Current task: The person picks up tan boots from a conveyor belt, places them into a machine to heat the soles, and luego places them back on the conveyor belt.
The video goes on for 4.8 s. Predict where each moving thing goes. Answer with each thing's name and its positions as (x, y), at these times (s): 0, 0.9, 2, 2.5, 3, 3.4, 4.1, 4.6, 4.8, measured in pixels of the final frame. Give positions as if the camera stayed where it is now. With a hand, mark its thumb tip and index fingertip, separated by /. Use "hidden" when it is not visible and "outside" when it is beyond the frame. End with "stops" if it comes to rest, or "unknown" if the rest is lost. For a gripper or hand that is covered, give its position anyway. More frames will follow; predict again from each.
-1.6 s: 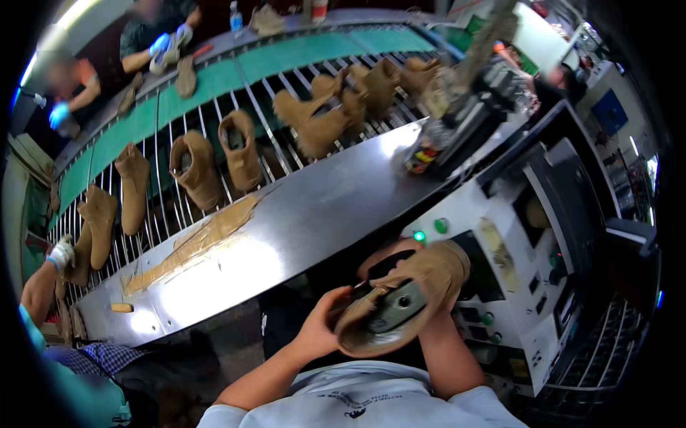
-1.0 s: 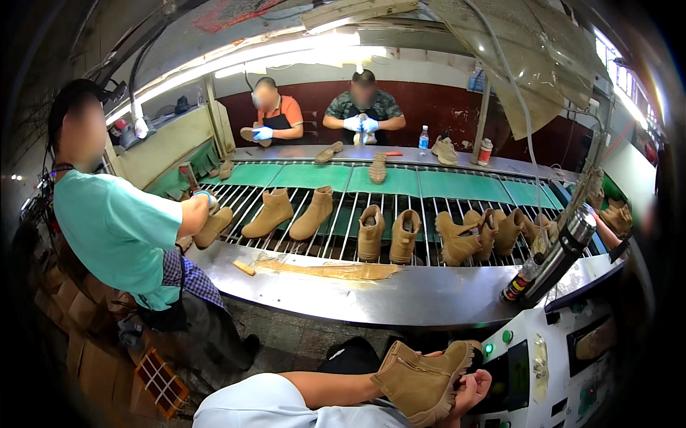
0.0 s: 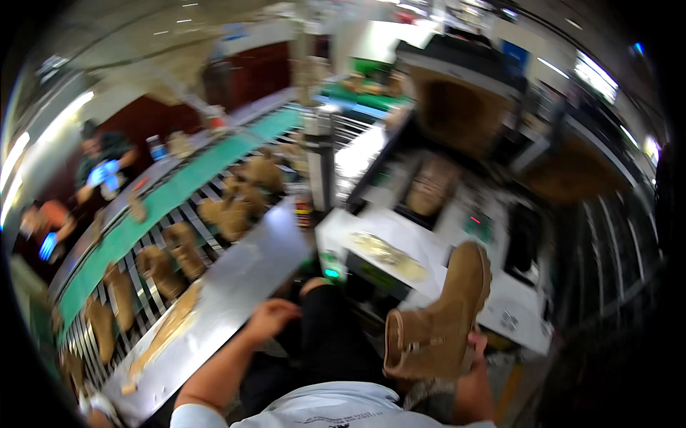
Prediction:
tan suede boot: (442, 321) (539, 240) (539, 242) hidden hidden hidden hidden hidden hidden
tan suede boot: (431, 186) (431, 186) (431, 186) (439, 187) (448, 189) (462, 181) (212, 328) (134, 295) (145, 278)
left hand: (290, 310)/(295, 310) (234, 288)/(230, 293) (421, 338)/(420, 338) (254, 300)/(255, 303) (257, 301)/(257, 304) (256, 302)/(256, 302) (200, 362)/(207, 334) (138, 303)/(138, 298) (160, 288)/(145, 283)
right hand: (468, 336)/(462, 310) (543, 233)/(565, 219) (499, 374)/(492, 379) (442, 186)/(467, 170) (440, 179)/(447, 182) (464, 158)/(475, 151) (305, 334)/(303, 317) (369, 276)/(372, 278) (369, 275)/(370, 272)

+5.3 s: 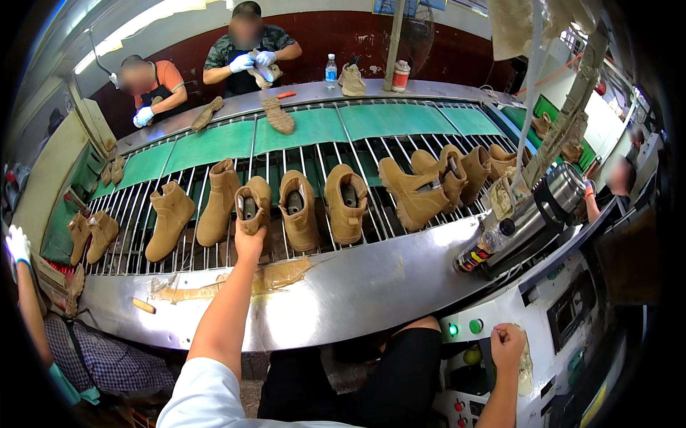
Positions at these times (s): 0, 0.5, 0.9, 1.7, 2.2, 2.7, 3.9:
tan suede boot: (253, 208) (267, 218) stops
left hand: (264, 227)/(248, 213) (266, 277)/(259, 263) (270, 291)/(265, 280) (258, 301)/(265, 303) (249, 294)/(254, 298) (251, 302)/(256, 302) (267, 293)/(261, 307)

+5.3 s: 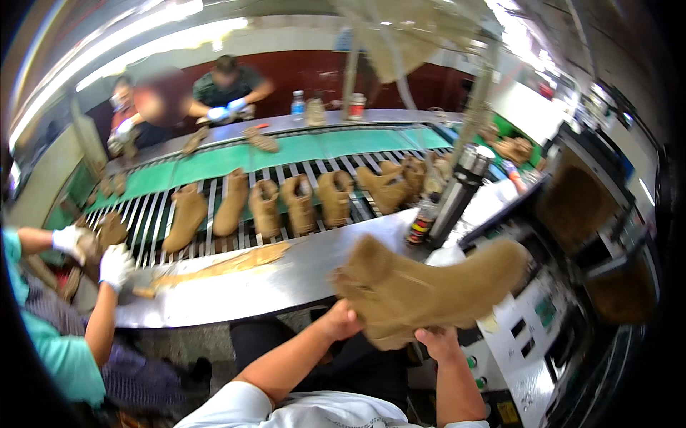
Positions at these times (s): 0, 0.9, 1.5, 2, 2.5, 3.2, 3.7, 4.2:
tan suede boot: (418, 294) (208, 287) stops
left hand: (342, 313)/(369, 287) (182, 288)/(181, 282) (203, 241)/(203, 247) (211, 250)/(210, 252) stops
right hand: (409, 336)/(420, 307) (424, 270)/(423, 267) (417, 274)/(418, 272) (414, 276)/(416, 276) (413, 278)/(415, 277) unknown

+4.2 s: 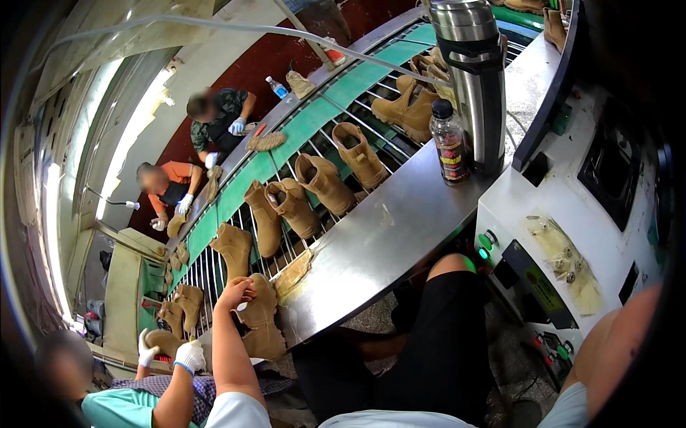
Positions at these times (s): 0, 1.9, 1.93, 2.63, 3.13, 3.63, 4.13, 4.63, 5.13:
left hand: (250, 279)/(253, 281) (233, 301)/(235, 305) (238, 313)/(239, 316) (317, 411)/(324, 409) (321, 418)/(327, 418) (321, 425)/(325, 425) (327, 426)/(329, 425) (266, 346)/(255, 341) (255, 345)/(241, 341)
right hand: (566, 383)/(584, 399) (473, 284)/(468, 268) (473, 284)/(469, 268) (473, 281)/(467, 265) (475, 280)/(469, 265) (471, 278)/(466, 262) (471, 280)/(467, 263) (472, 283)/(468, 265) (474, 287)/(471, 267)

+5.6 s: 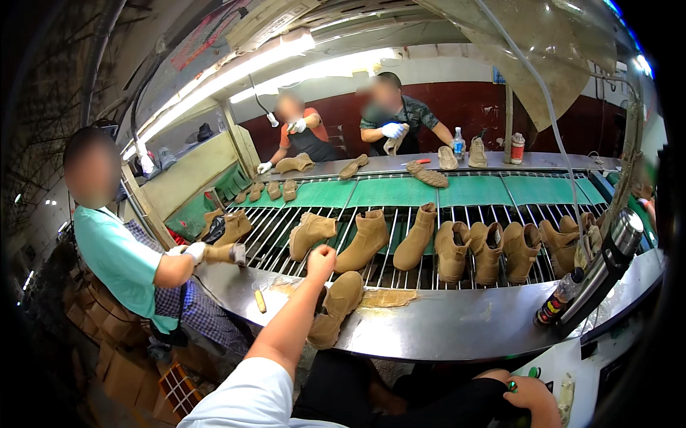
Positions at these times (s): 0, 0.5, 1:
left hand: (334, 251)/(335, 256) (340, 266)/(342, 270) (340, 266)/(342, 271)

